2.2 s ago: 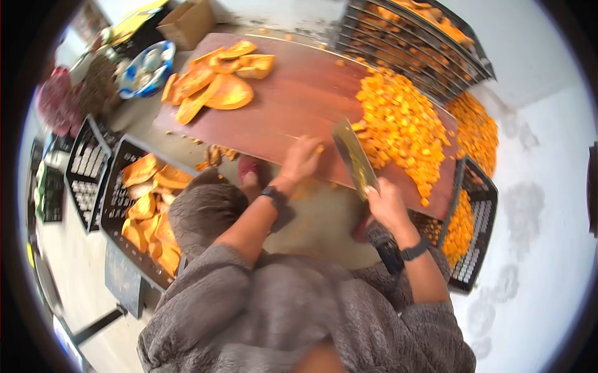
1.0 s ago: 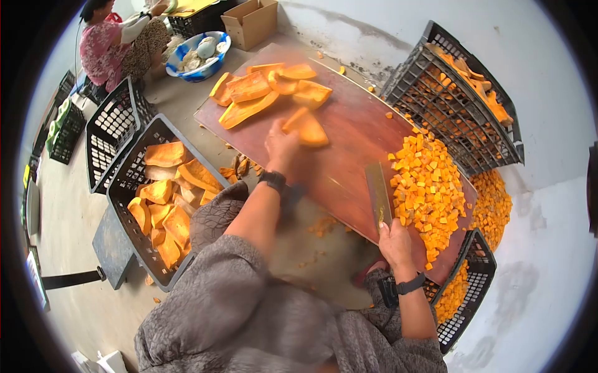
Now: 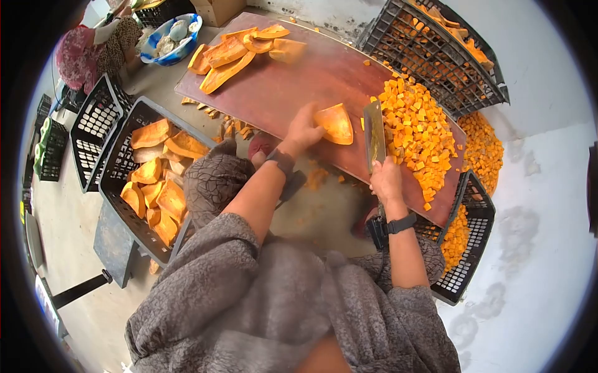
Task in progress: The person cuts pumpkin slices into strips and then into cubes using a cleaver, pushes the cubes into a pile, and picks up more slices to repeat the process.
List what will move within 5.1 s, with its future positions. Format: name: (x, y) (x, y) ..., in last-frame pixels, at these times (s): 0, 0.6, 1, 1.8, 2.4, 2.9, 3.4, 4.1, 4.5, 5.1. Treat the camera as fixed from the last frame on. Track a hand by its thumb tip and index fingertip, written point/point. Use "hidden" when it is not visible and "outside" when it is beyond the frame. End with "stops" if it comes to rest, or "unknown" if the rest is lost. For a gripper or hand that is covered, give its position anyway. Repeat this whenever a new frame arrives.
steel cleaver: (375, 133) (370, 135) (371, 136) (374, 139) (358, 118) (349, 115) (352, 115) (344, 103) stops
left hand: (321, 124)/(317, 103) (317, 122)/(312, 106) (331, 138)/(319, 112) (324, 131)/(318, 110) (331, 134)/(321, 104) (331, 143)/(322, 103) (331, 142)/(323, 105) (329, 137)/(322, 108) stops
right hand: (374, 161)/(379, 165) (369, 164)/(376, 171) (370, 164)/(375, 172) (371, 165)/(373, 173) (364, 145)/(363, 153) (359, 138)/(360, 146) (364, 135)/(368, 141) (357, 119)/(361, 129) (358, 124)/(358, 132) (359, 121)/(363, 130)

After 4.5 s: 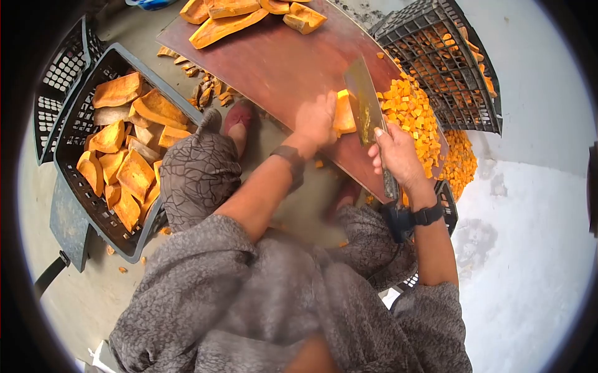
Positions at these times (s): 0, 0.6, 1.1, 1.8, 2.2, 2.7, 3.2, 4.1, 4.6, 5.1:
steel cleaver: (363, 101) (363, 100) (361, 98) (358, 99) (359, 104) (360, 112) (359, 119) (358, 101) (367, 108) (364, 110)
right hand: (378, 129)/(373, 136) (378, 125)/(378, 134) (372, 122)/(375, 132) (370, 123)/(373, 136) (364, 134)/(370, 144) (363, 144)/(368, 152) (359, 155)/(364, 159) (355, 134)/(361, 138) (373, 147)/(378, 153) (372, 148)/(375, 157)

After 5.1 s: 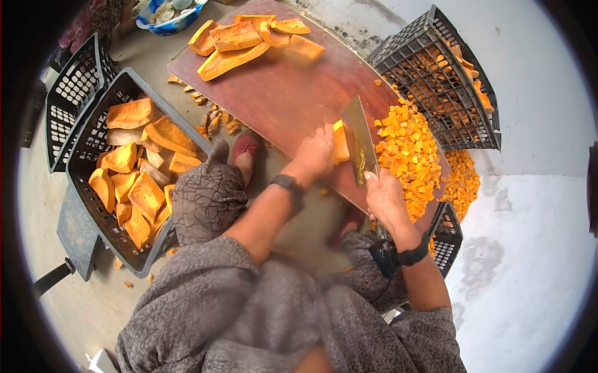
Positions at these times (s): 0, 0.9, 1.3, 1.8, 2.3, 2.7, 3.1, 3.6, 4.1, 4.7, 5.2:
steel cleaver: (360, 139) (360, 138) (357, 136) (353, 136) (352, 142) (348, 127) (361, 135) (357, 137) (348, 137) (349, 141) (344, 138)
broad pumpkin slice: (340, 142) (340, 142) (340, 143) (338, 143) (338, 141) (338, 142) (335, 140) (332, 139) stops
left hand: (327, 154)/(326, 129) (327, 157)/(329, 128) (326, 157)/(330, 128) (326, 154)/(330, 130) (328, 154)/(331, 130) (337, 161)/(334, 127) (331, 155)/(327, 120) (326, 145)/(320, 136) (331, 145)/(319, 135) (340, 146)/(317, 135) (331, 147)/(317, 134)
right hand: (368, 175)/(372, 184) (369, 167)/(373, 179) (365, 162)/(368, 176) (351, 159)/(353, 172) (354, 175)/(356, 183) (346, 158)/(350, 164) (360, 166)/(366, 170) (362, 172)/(367, 182) (357, 174)/(362, 186) (359, 176)/(363, 186) (352, 167)/(357, 176)

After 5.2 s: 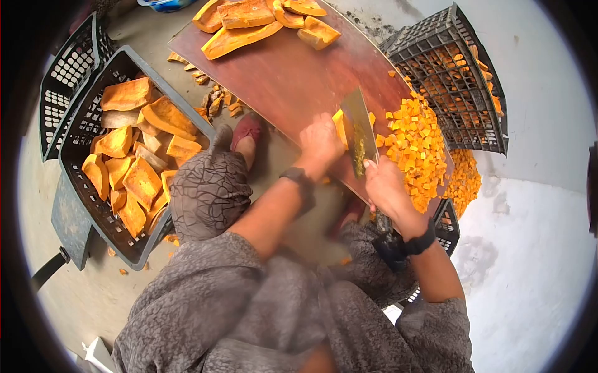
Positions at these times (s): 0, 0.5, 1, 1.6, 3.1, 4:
right hand: (366, 162)/(369, 172) (357, 160)/(362, 167) (357, 162)/(362, 167) (353, 168)/(357, 175) (366, 179)/(370, 189) (360, 180)/(364, 187)

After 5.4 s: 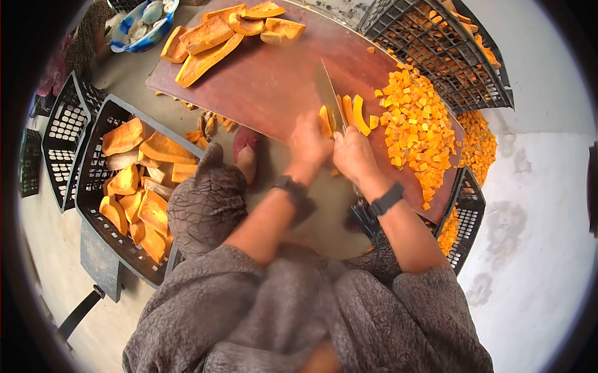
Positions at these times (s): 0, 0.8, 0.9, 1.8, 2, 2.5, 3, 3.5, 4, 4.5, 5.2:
steel cleaver: (330, 98) (340, 99) (346, 99) (340, 130) (339, 129) (337, 124) (334, 113) (333, 113) (330, 101) (368, 100) (395, 135)
curved yellow pumpkin strip: (360, 116) (360, 116) (360, 116) (360, 116) (360, 116) (360, 116) (360, 116) (360, 116) (360, 116) (346, 113) (368, 117)
bunch of pumpkin strips: (347, 111) (347, 111) (347, 111) (347, 111) (347, 111) (347, 111) (347, 111) (347, 111) (347, 111) (337, 118) (350, 117)
left hand: (334, 135)/(319, 125) (321, 132)/(320, 124) (321, 133)/(320, 124) (322, 136)/(321, 132) (322, 135)/(322, 128) (321, 133)/(321, 125) (322, 131)/(322, 123) (326, 128)/(320, 121) (327, 131)/(320, 124) (324, 128)/(320, 117) (344, 141)/(341, 101)
right hand: (335, 135)/(341, 139) (344, 133)/(353, 137) (347, 138)/(355, 145) (346, 172)/(355, 179) (346, 173)/(355, 180) (346, 167)/(355, 171) (341, 153)/(352, 158) (338, 150)/(347, 155) (335, 141)/(339, 144) (366, 142)/(372, 150) (387, 170)/(392, 179)

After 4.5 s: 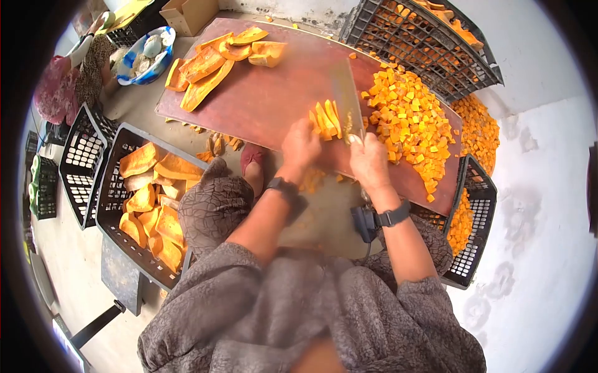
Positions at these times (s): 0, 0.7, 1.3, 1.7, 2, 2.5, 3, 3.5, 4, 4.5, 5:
steel cleaver: (347, 100) (380, 129) (364, 124) (331, 102) (346, 109) (386, 130) (389, 134) (391, 133) (380, 147) (371, 119) (372, 139)
curved yellow pumpkin strip: (334, 117) (354, 117) (348, 109) (311, 88) (307, 85) stops
bunch of pumpkin strips: (323, 122) (337, 120) (336, 119) (309, 106) (301, 102) stops
orange pumpkin strip: hidden hidden hidden hidden hidden (289, 114) (336, 133) (359, 145) (359, 145) (359, 144) (353, 145)
left hand: (315, 134)/(310, 124) (334, 143)/(326, 107) (342, 144)/(336, 109) (314, 123)/(302, 97) (308, 119)/(290, 96) (296, 124)/(289, 106) (335, 138)/(327, 123) (349, 149)/(354, 144) stops
right hand: (350, 138)/(359, 146) (377, 163)/(385, 172) (366, 158)/(374, 163) (335, 132)/(340, 137) (350, 137)/(358, 142) (389, 159)/(391, 165) (389, 164)/(390, 169) (391, 169)/(396, 174) (386, 181)/(393, 187) (372, 149)/(377, 155) (377, 173)/(384, 179)

